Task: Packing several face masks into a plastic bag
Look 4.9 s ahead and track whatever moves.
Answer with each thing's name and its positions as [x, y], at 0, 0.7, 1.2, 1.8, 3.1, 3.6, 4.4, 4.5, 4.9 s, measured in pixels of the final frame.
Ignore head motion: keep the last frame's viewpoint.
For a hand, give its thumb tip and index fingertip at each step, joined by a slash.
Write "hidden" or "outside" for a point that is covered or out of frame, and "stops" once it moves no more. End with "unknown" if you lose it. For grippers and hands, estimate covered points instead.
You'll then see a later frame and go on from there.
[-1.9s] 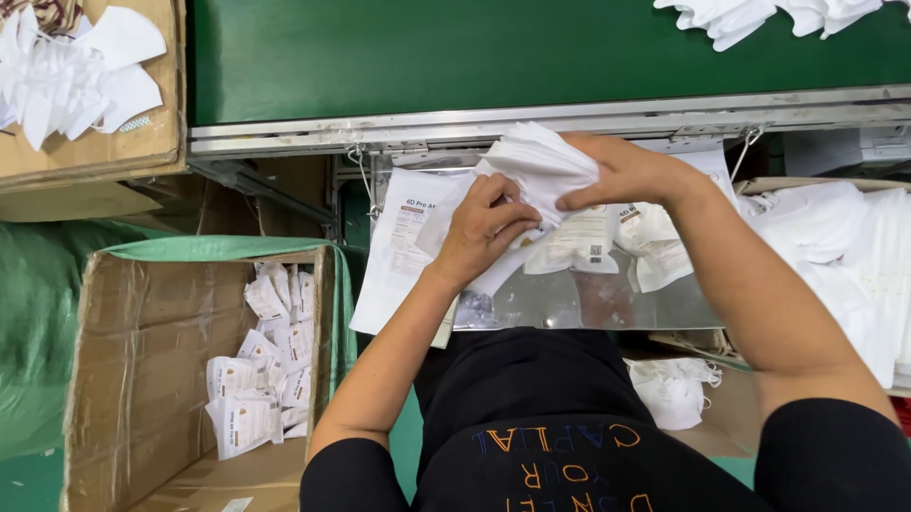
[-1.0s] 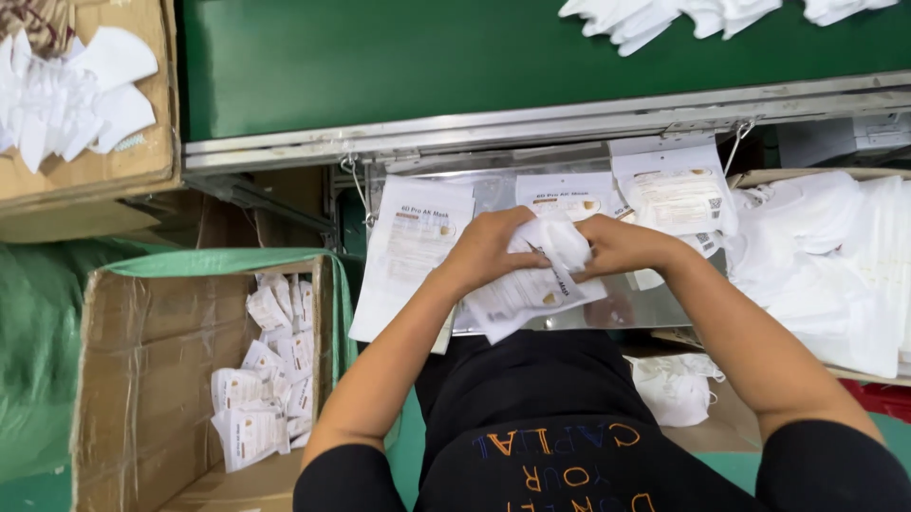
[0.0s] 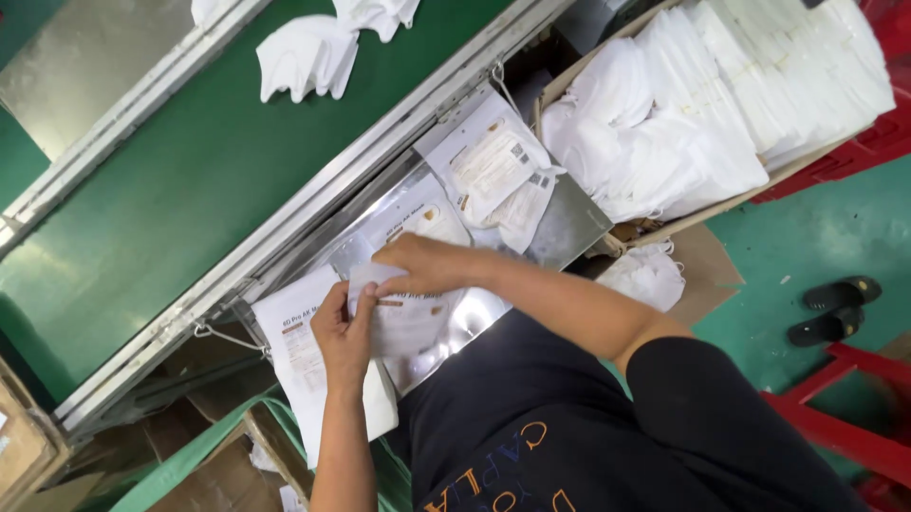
printed plastic mask bag: [407, 313] [421, 211] [420, 230] stops
stack of white face masks: [612, 92] [627, 79] [633, 104] [645, 134] [523, 171] [177, 129] [185, 149] [181, 154] [174, 148]
left hand: [375, 287]/[374, 286] [384, 214]/[348, 209] [378, 216]/[356, 201] [613, 153]/[601, 140] [502, 167]/[505, 147] [195, 129]/[192, 120] [225, 140]/[185, 147] [213, 146]/[176, 154] [132, 156]/[199, 168]
right hand: [381, 296]/[388, 277] [583, 145]/[610, 118] [670, 96]/[678, 90] [645, 142]/[660, 114] [577, 156]/[569, 143] [377, 51]/outside [283, 81]/[276, 72] [278, 54]/[279, 44] [263, 146]/[234, 121]

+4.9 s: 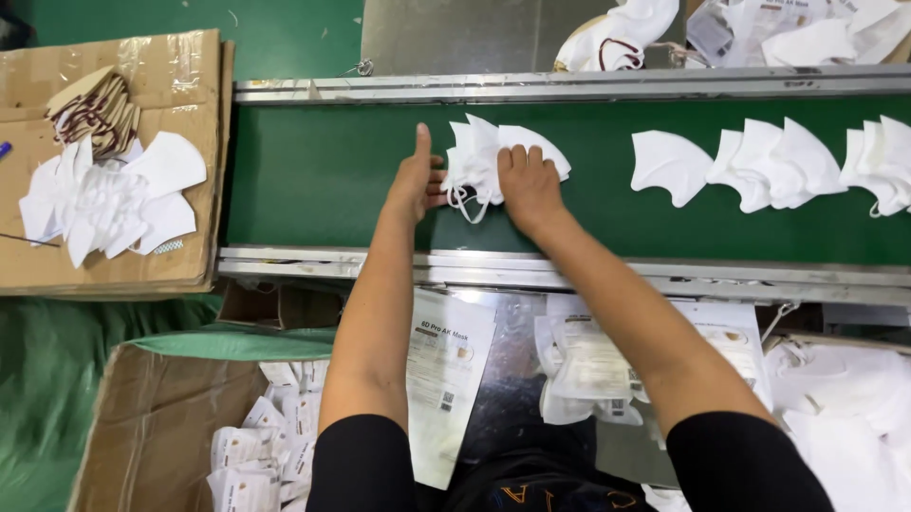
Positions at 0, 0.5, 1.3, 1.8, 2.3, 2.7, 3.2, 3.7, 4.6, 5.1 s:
stack of white face masks: [491, 164] [532, 187] [566, 172] [565, 204] [540, 198] [521, 204] [567, 217] [558, 296] [510, 428] [542, 325]
left hand: [422, 129]/[443, 162] [510, 188]/[501, 172] [551, 195]/[534, 123] [562, 231]/[546, 139] [522, 217]/[523, 143] [519, 248]/[504, 158] [512, 241]/[472, 155] [390, 268]/[386, 251] [488, 438]/[508, 396] [447, 339]/[443, 333]
right hand: [511, 186]/[508, 156] [647, 185]/[658, 165] [580, 222]/[619, 136] [556, 210]/[577, 155] [536, 227]/[555, 162] [506, 226]/[522, 171] [595, 166]/[567, 168] [502, 258]/[511, 246] [504, 452]/[501, 397] [558, 320]/[565, 290]

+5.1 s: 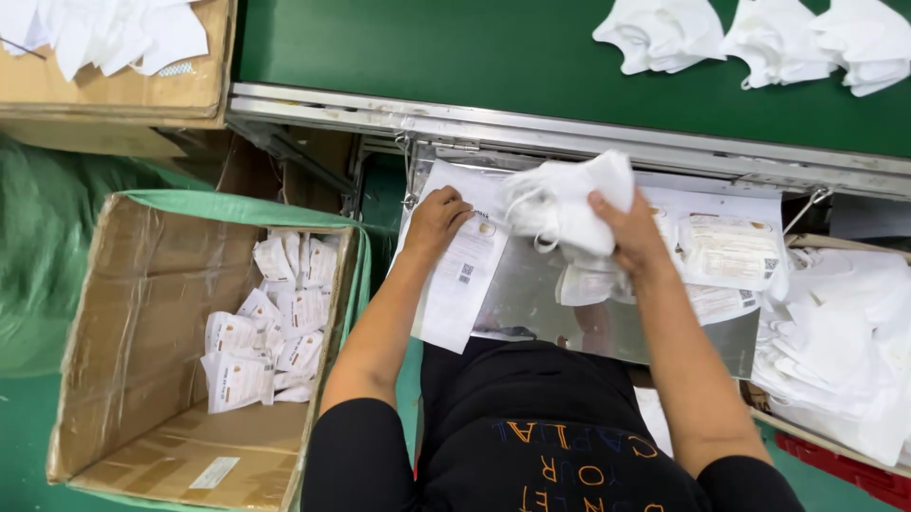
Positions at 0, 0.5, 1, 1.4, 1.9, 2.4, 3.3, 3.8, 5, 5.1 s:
bunch of filled mask bags: [726, 253] [726, 253] [726, 253] [726, 253] [726, 253] [726, 253] [726, 253] [726, 253] [295, 338] [279, 356]
stack of white face masks: [572, 203] [546, 197] [652, 316] [588, 159] [593, 150] [581, 219] hidden hidden hidden hidden
printed plastic mask bag: [463, 259] [513, 276] [517, 234] [546, 239] [540, 202] [534, 278] [560, 278] [585, 225] [211, 434] [221, 461]
left hand: [471, 214]/[468, 207] [513, 244]/[505, 235] [539, 228]/[541, 216] [577, 245]/[584, 237] [579, 213]/[579, 195] [579, 249]/[570, 208] [572, 221]/[565, 218] [561, 173]/[560, 174] [191, 473]/[136, 483] [216, 491]/outside
right hand: [592, 194]/[600, 172] [542, 220]/[545, 175] [612, 235]/[607, 191] [589, 183]/[581, 151] [606, 205]/[594, 137] [600, 259]/[579, 230] [573, 234]/[574, 219] [769, 247]/[769, 245] [314, 345]/[289, 306] [308, 372]/[276, 330]

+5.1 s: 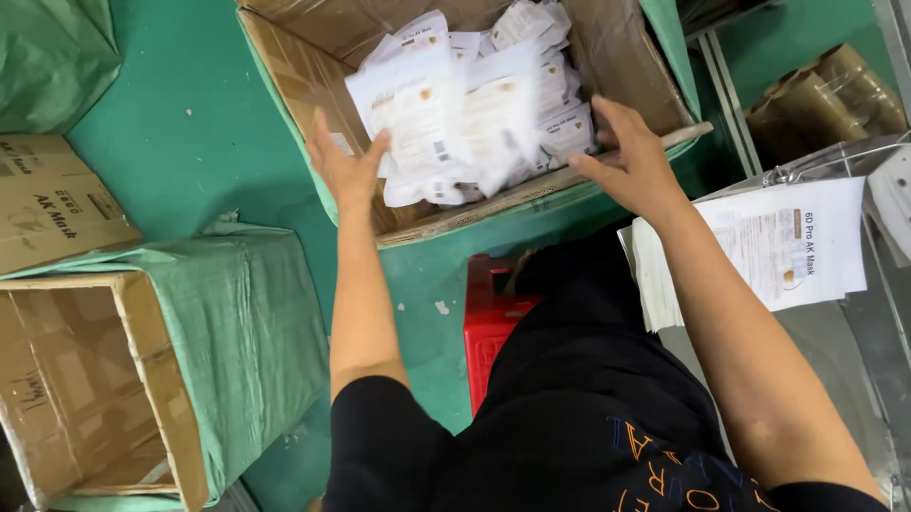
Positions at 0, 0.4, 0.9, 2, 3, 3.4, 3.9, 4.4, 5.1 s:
stack of white face masks: outside outside outside outside outside outside [886, 432] [834, 409] outside
printed plastic mask bag: [769, 249] [769, 249] [769, 249] [769, 249] [769, 249] [769, 249] [769, 249] [769, 249] [836, 360]
left hand: [387, 136]/[316, 110] [541, 64]/[533, 43] outside outside outside outside [756, 367]/[870, 362] [730, 337]/[795, 344] [822, 337]/[854, 351]
right hand: [574, 163]/[596, 98] [753, 269]/[772, 244] outside outside outside outside [771, 368]/[884, 379] [743, 345]/[840, 365] [838, 405]/[884, 394]

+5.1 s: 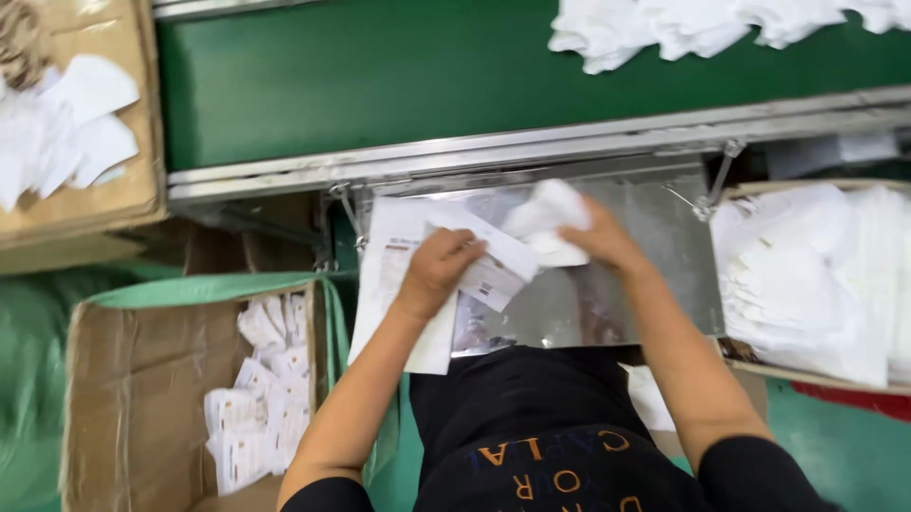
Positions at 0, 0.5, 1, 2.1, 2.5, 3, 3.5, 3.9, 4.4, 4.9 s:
stack of white face masks: [549, 222] [533, 211] [557, 192] [523, 226] [530, 241] hidden hidden hidden hidden hidden
printed plastic mask bag: [484, 259] [511, 271] [485, 250] [507, 286] [526, 275] [509, 277] [505, 273] [487, 217] [600, 209] [600, 209]
stack of white face masks: [601, 31] [601, 31] [601, 31] [601, 31] [601, 31] [601, 31] [601, 31] [601, 31] [601, 31] [471, 43]
left hand: [474, 256]/[483, 243] [525, 269]/[518, 255] [509, 249]/[514, 237] [528, 255]/[507, 220] [538, 254]/[525, 227] [496, 229]/[488, 224] [511, 231]/[507, 230] [447, 169]/[453, 172] [503, 151]/[501, 140] [444, 75]/[412, 68]
right hand: [557, 233]/[558, 198] [531, 234]/[534, 203] [568, 199]/[550, 168] [548, 267]/[532, 251] [558, 252]/[541, 237] [496, 241]/[498, 230] [519, 253]/[515, 240] [566, 257]/[570, 257] [651, 20]/[659, 6] [484, 89]/[500, 23]

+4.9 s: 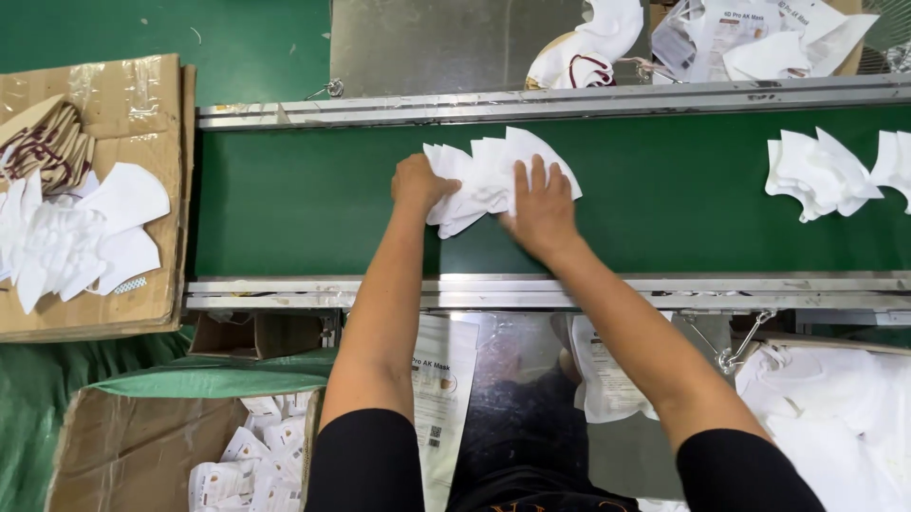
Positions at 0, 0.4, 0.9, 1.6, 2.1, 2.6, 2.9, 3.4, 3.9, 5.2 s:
stack of white face masks: [491, 178] [512, 184] [555, 270] [515, 448] [507, 450] [479, 464] [527, 393] [524, 416] [540, 405] [512, 427]
printed plastic mask bag: [443, 398] [443, 398] [443, 398] [443, 398] [443, 398] [443, 398] [421, 411] [498, 474] [489, 445] [466, 433]
left hand: [460, 187]/[428, 173] [502, 195]/[484, 161] [552, 260]/[540, 199] [517, 432]/[504, 333] [501, 442]/[508, 375] [487, 428]/[480, 371] [419, 357]/[416, 351] [493, 415]/[497, 410] [509, 408]/[500, 391] [516, 409]/[515, 402]
right hand: [500, 217]/[522, 161] [520, 238]/[545, 158] [543, 238]/[547, 183] [512, 378]/[525, 352] [500, 427]/[523, 346] [499, 417]/[493, 378] [564, 342]/[549, 322] [513, 412]/[511, 347] [548, 351]/[558, 307] [531, 363]/[508, 298]

